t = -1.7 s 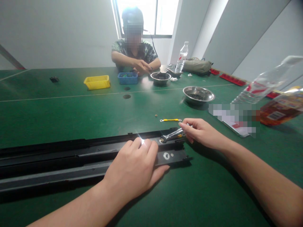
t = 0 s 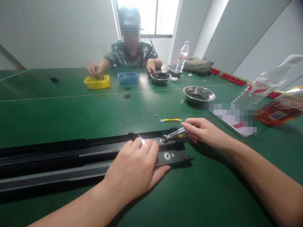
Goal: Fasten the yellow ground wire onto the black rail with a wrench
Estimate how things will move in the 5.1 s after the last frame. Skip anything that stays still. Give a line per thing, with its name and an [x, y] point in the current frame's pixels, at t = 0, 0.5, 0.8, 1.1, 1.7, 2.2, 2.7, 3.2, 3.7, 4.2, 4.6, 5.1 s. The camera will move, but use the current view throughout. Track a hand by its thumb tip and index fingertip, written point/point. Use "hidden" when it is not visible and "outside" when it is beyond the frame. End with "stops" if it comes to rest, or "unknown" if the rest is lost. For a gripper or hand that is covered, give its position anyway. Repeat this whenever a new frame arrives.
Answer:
right hand: [180, 126]/[191, 134] [180, 127]/[191, 136] [180, 128]/[190, 136] [181, 136]/[194, 143] [185, 137]/[199, 143] [182, 121]/[191, 131] [180, 122]/[189, 133] [180, 122]/[189, 133] [178, 123]/[188, 133] [180, 122]/[190, 134] [181, 122]/[190, 133] [178, 125]/[190, 135]

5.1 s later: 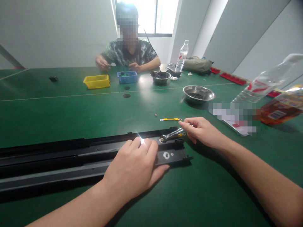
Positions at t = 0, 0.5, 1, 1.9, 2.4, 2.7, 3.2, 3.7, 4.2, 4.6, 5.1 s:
silver wrench: [176, 132] [176, 138] [178, 137] [176, 131] [177, 138] [177, 139] [179, 138] [181, 127] [176, 133] [177, 138] [179, 138]
right hand: [177, 124]/[189, 134] [181, 140]/[196, 147] [183, 138]/[196, 145] [180, 123]/[190, 134] [181, 139]/[195, 147] [184, 140]/[197, 149] [183, 137]/[198, 146] [185, 120]/[196, 132] [179, 127]/[190, 136] [182, 141]/[195, 148] [185, 140]/[198, 149]

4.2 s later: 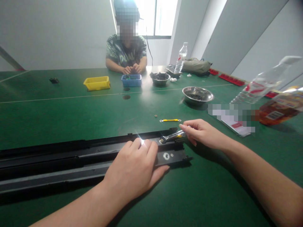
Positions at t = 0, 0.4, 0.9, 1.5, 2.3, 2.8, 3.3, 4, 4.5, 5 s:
silver wrench: [176, 134] [177, 139] [178, 139] [181, 129] [176, 139] [177, 139] [181, 136] [176, 133] [177, 140] [179, 136]
right hand: [178, 128]/[189, 137] [181, 142]/[194, 149] [184, 141]/[197, 149] [184, 123]/[196, 134] [179, 140]/[194, 147] [182, 141]/[196, 149] [181, 135]/[198, 142] [178, 127]/[189, 137] [181, 141]/[195, 148] [182, 135]/[195, 142]

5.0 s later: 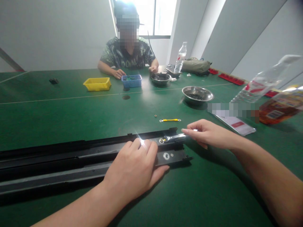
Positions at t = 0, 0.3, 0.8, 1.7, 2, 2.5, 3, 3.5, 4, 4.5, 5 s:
silver wrench: [178, 136] [179, 130] [176, 131] [175, 134] [175, 139] [178, 139] [181, 129] [175, 134] [177, 139] [179, 134] [177, 131]
right hand: [181, 134]/[195, 142] [181, 124]/[193, 134] [179, 126]/[191, 136] [177, 128]/[189, 137] [179, 141]/[193, 149] [182, 141]/[198, 148] [182, 123]/[194, 134] [177, 130]/[189, 138] [182, 141]/[194, 149] [180, 129]/[194, 138] [178, 125]/[189, 135]

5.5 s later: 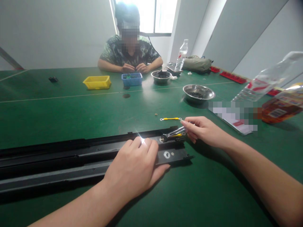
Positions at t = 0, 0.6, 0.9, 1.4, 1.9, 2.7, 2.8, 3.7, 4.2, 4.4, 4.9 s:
silver wrench: [178, 131] [177, 131] [177, 130] [176, 131] [176, 138] [180, 138] [180, 137] [176, 133] [178, 138] [179, 138] [182, 128]
right hand: [179, 124]/[189, 133] [181, 121]/[191, 133] [181, 121]/[191, 133] [178, 123]/[189, 134] [181, 140]/[194, 147] [183, 138]/[201, 145] [183, 136]/[202, 143] [178, 129]/[191, 137] [183, 141]/[198, 147] [183, 140]/[199, 147] [183, 120]/[197, 132]

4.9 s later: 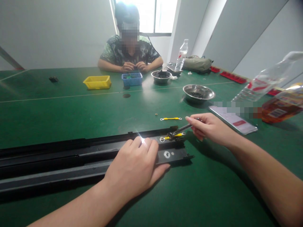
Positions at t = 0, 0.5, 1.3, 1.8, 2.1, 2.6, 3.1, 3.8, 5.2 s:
silver wrench: [182, 128] [177, 132] [179, 137] [180, 135] [178, 130] [180, 133] [178, 129] [176, 131] [175, 131]
right hand: [183, 120]/[197, 132] [178, 125]/[190, 134] [184, 140]/[198, 149] [185, 137]/[198, 145] [184, 129]/[196, 139] [184, 129]/[184, 136] [179, 120]/[183, 128] [176, 123]/[181, 126] [177, 123]/[181, 127]

